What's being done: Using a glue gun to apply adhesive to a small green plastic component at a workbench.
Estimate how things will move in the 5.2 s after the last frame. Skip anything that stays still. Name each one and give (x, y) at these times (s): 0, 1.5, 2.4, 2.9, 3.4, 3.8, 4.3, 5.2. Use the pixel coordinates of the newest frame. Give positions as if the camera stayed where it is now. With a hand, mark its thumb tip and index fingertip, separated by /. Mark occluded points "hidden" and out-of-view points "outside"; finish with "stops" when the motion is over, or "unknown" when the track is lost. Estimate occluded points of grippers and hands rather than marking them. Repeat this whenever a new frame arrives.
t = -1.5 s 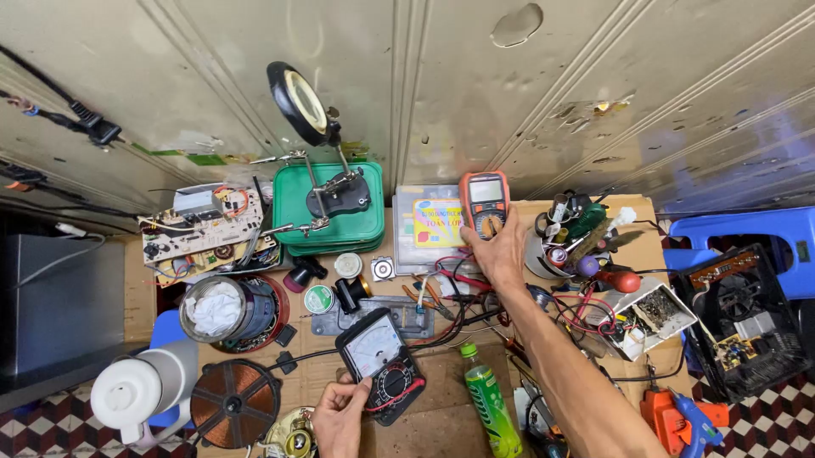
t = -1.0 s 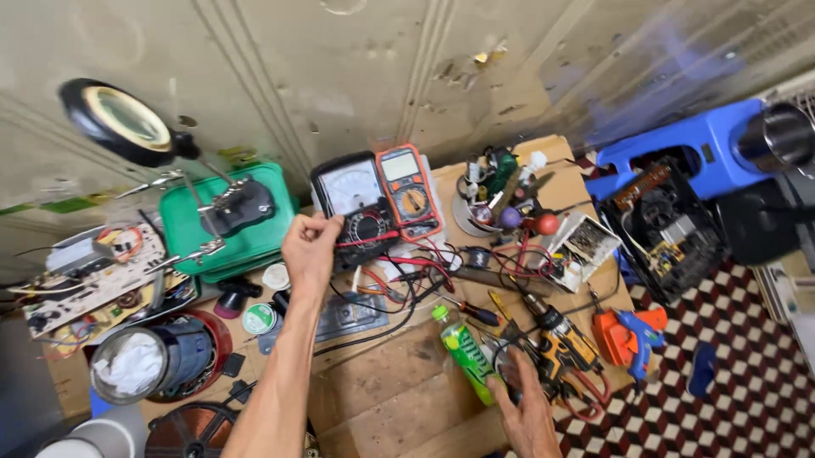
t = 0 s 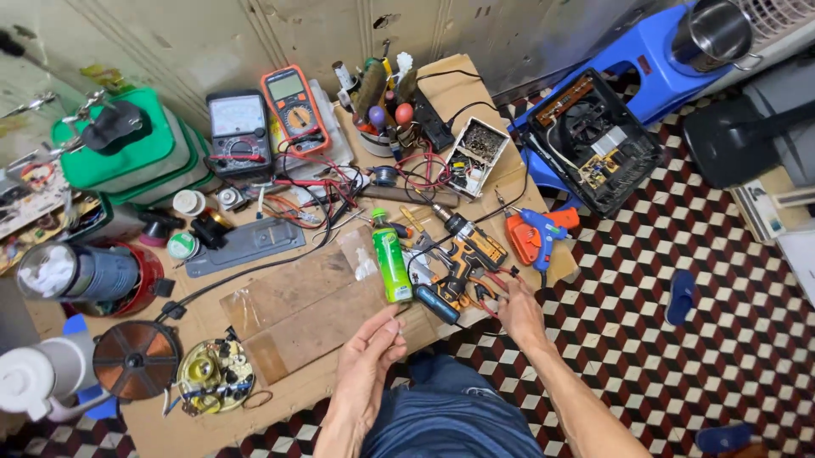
red-handled scissors: (488, 288) (488, 288) (514, 314) (492, 374) (443, 384) (435, 388) (423, 387) (412, 381)
thin small plastic tube: (400, 310) (422, 348) (428, 333) (406, 320) (376, 329) (367, 334) (355, 333) (342, 331)
left hand: (392, 326)/(397, 310) (418, 350)/(423, 350) (429, 347)/(432, 343) (411, 339)/(412, 325) (382, 349)/(378, 329) (372, 350)/(374, 330) (360, 348)/(357, 332) (334, 347)/(348, 331)
right hand: (503, 297)/(508, 286) (531, 315)/(532, 309) (504, 324)/(529, 334) (485, 401)/(483, 379) (436, 404)/(442, 397) (429, 412)/(437, 405) (419, 397)/(431, 404) (411, 404)/(421, 400)

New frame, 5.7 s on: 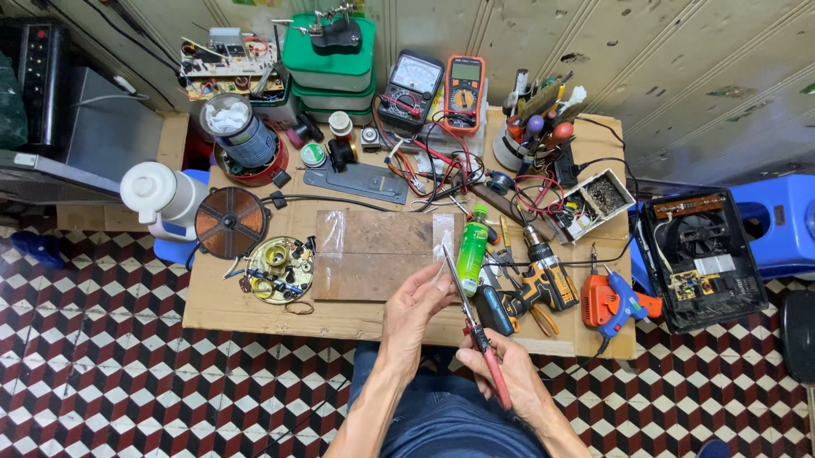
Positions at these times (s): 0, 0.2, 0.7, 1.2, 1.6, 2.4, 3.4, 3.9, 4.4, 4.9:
red-handled scissors: (478, 333) (485, 326) (489, 314) (489, 311) (500, 312) (517, 322) (515, 318) (561, 356) (571, 352) (432, 260)
thin small plastic tube: (443, 263) (454, 253) (456, 243) (459, 240) hidden hidden hidden (469, 293) (462, 304) (388, 307)
left hand: (444, 285)/(441, 268) (446, 270)/(448, 258) (444, 254)/(450, 247) (459, 253)/(457, 242) (479, 251)/(478, 238) (505, 262)/(507, 260) (499, 262)/(500, 263) (461, 298)/(467, 300) (452, 317)/(462, 315) (389, 318)/(392, 314)
right hand: (461, 353)/(463, 352) (464, 344)/(465, 337) (470, 330)/(465, 324) (470, 327)/(469, 326) (485, 325)/(486, 321) (513, 326)/(507, 338) (509, 322)/(504, 334) (553, 350)/(560, 379) (568, 350)/(569, 381) (439, 278)/(446, 247)

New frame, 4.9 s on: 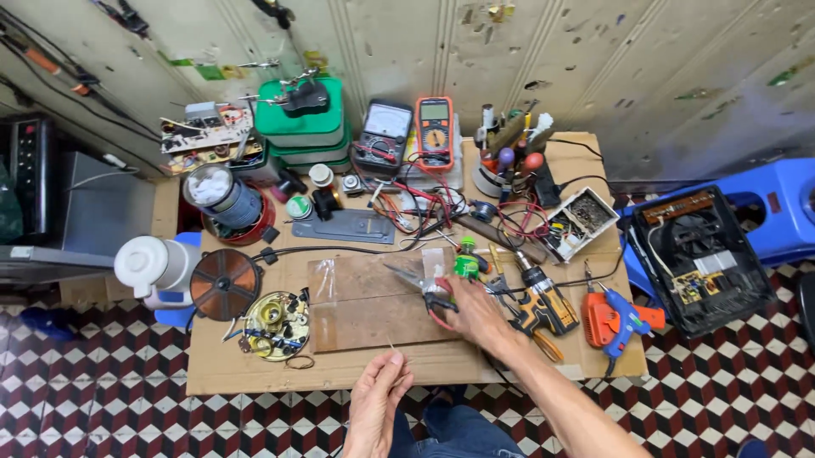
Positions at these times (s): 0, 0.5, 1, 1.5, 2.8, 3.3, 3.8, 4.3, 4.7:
green plastic bottle: (467, 271) (467, 271) (467, 271) (467, 271) (431, 301) (360, 346) (323, 329) (360, 332) (330, 321)
green bottle cap: (467, 242) (467, 242) (467, 242) (467, 242) (508, 293) (438, 310) (410, 313) (407, 298) (399, 267)
red-handled scissors: (432, 293) (425, 229) (440, 226) stops
thin small plastic tube: (392, 349) (326, 321) (347, 335) (370, 351) (529, 305) (494, 293) (457, 281) (419, 268) hidden
left hand: (394, 360)/(397, 356) (326, 327)/(333, 327) (353, 330)/(369, 330) (360, 345)/(370, 345) (501, 309)/(506, 282) (437, 329)/(427, 289) (410, 336)/(402, 312) (375, 348)/(376, 312) (341, 307)/(382, 309)
right hand: (439, 313)/(443, 281) (435, 243)/(431, 218) (345, 336)/(350, 320) (374, 361)/(376, 352) (546, 312)/(543, 313) (452, 298)/(455, 297) (431, 292)/(438, 294) (419, 272)/(424, 277) (408, 241)/(411, 244)

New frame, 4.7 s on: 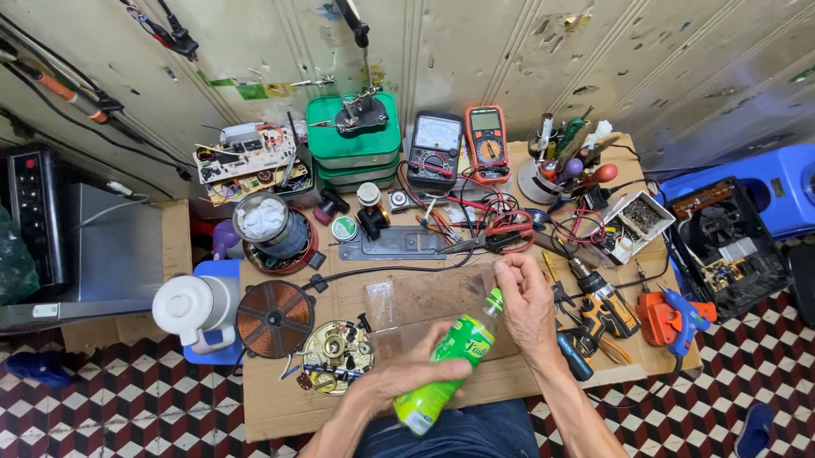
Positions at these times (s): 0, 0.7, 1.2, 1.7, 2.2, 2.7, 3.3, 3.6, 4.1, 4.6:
green plastic bottle: (448, 369) (393, 265) (373, 263) stops
green bottle cap: (497, 298) (516, 293) (501, 296) (488, 301) (497, 312) (502, 315) (512, 317) (518, 312) (535, 306) (535, 306)
thin small plastic tube: hidden hidden hidden (496, 295) (493, 307) hidden hidden hidden (515, 307) (513, 307)
left hand: (455, 352)/(472, 340) (398, 288)/(385, 248) (492, 316)/(491, 283) (483, 314)/(467, 293) (490, 322)/(473, 299) (499, 327)/(478, 304) (503, 333)/(495, 304) (514, 331)/(507, 299) (512, 317)/(514, 303) (510, 312)/(514, 301)
right hand: (497, 268)/(497, 270) (524, 267)/(517, 272) (497, 270)/(492, 274) (499, 306)/(508, 298) (497, 313)/(504, 304) (511, 326)/(512, 293) (503, 332)/(516, 302) (514, 324)/(516, 305) (546, 317)/(535, 305) (544, 315)/(530, 307)

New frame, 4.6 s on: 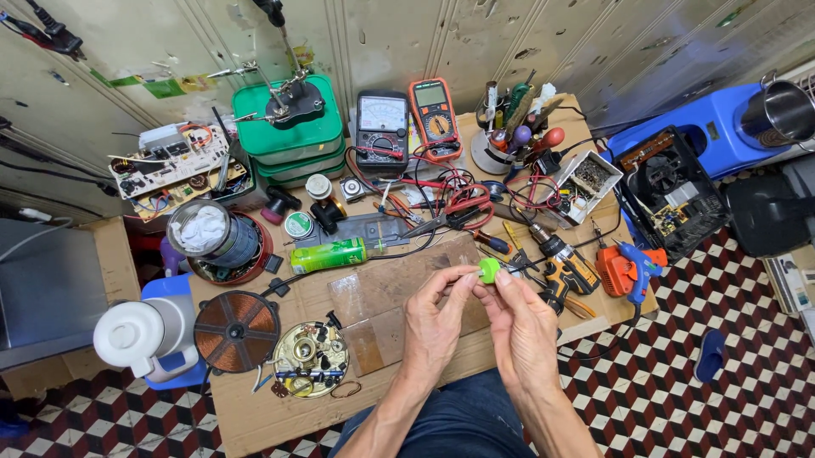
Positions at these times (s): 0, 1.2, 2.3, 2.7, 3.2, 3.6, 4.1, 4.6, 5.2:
green bottle cap: (489, 270) (450, 288) (475, 287) (472, 288) (472, 290) (466, 292) (453, 303) stops
thin small plastic tube: (475, 275) hidden (450, 270) (462, 283) (458, 287) hidden hidden hidden hidden
left hand: (472, 280)/(475, 269) (439, 293)/(461, 284) (429, 269)/(438, 266) (458, 291)/(462, 282) (449, 283)/(463, 284) (454, 288)/(456, 288) (441, 299)/(443, 299) (430, 293)/(437, 293) (439, 298)/(444, 296)
right hand: (506, 278)/(491, 272) (440, 301)/(459, 272) (480, 292)/(475, 271) (489, 287)/(478, 277) (487, 285)/(470, 281) (475, 294)/(462, 284) (453, 308)/(449, 295) (453, 311)/(453, 290) (451, 312)/(456, 287)

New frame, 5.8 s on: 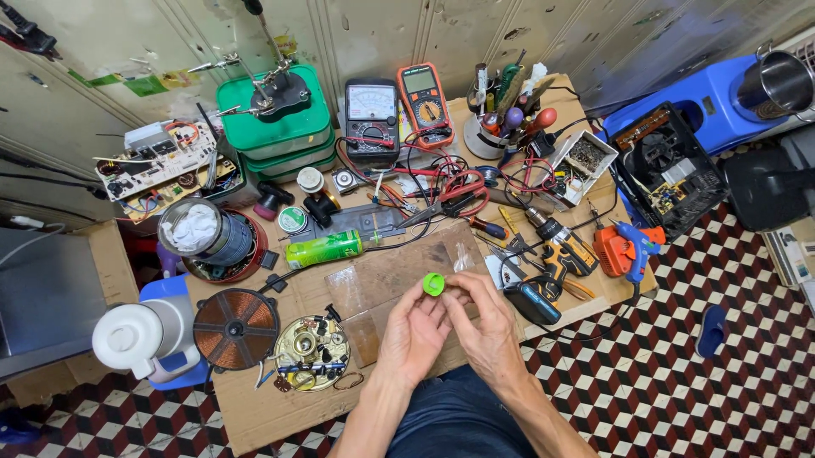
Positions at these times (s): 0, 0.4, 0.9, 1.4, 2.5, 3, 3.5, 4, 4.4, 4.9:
green bottle cap: (433, 284) (434, 284) (385, 285) (413, 277) (471, 307) (482, 293) (495, 278) (465, 295) (461, 283) (451, 271)
blue glue gun: (639, 244) (639, 244) (639, 244) (639, 244) (658, 229) (727, 258) (683, 235) (631, 288) (560, 303) (518, 280)
thin small plastic tube: (451, 285) (463, 284) (474, 283) (503, 298) hidden hidden hidden hidden hidden hidden
left hand: (421, 284)/(436, 282) (422, 286)/(437, 282) (373, 285)/(381, 281) (402, 278)/(413, 263) (468, 297)/(468, 285) (484, 239)/(473, 238) (511, 283)/(493, 262) (479, 301)/(460, 274) (474, 295)/(455, 263) (457, 285)/(440, 250)
right hand: (445, 302)/(451, 278) (443, 292)/(445, 280) (485, 288)/(480, 289) (518, 308)/(509, 303) (637, 250)/(628, 252) (685, 292)/(659, 282) (629, 271)/(609, 257) (598, 312)/(577, 303) (542, 329)/(532, 321) (508, 306)/(516, 309)

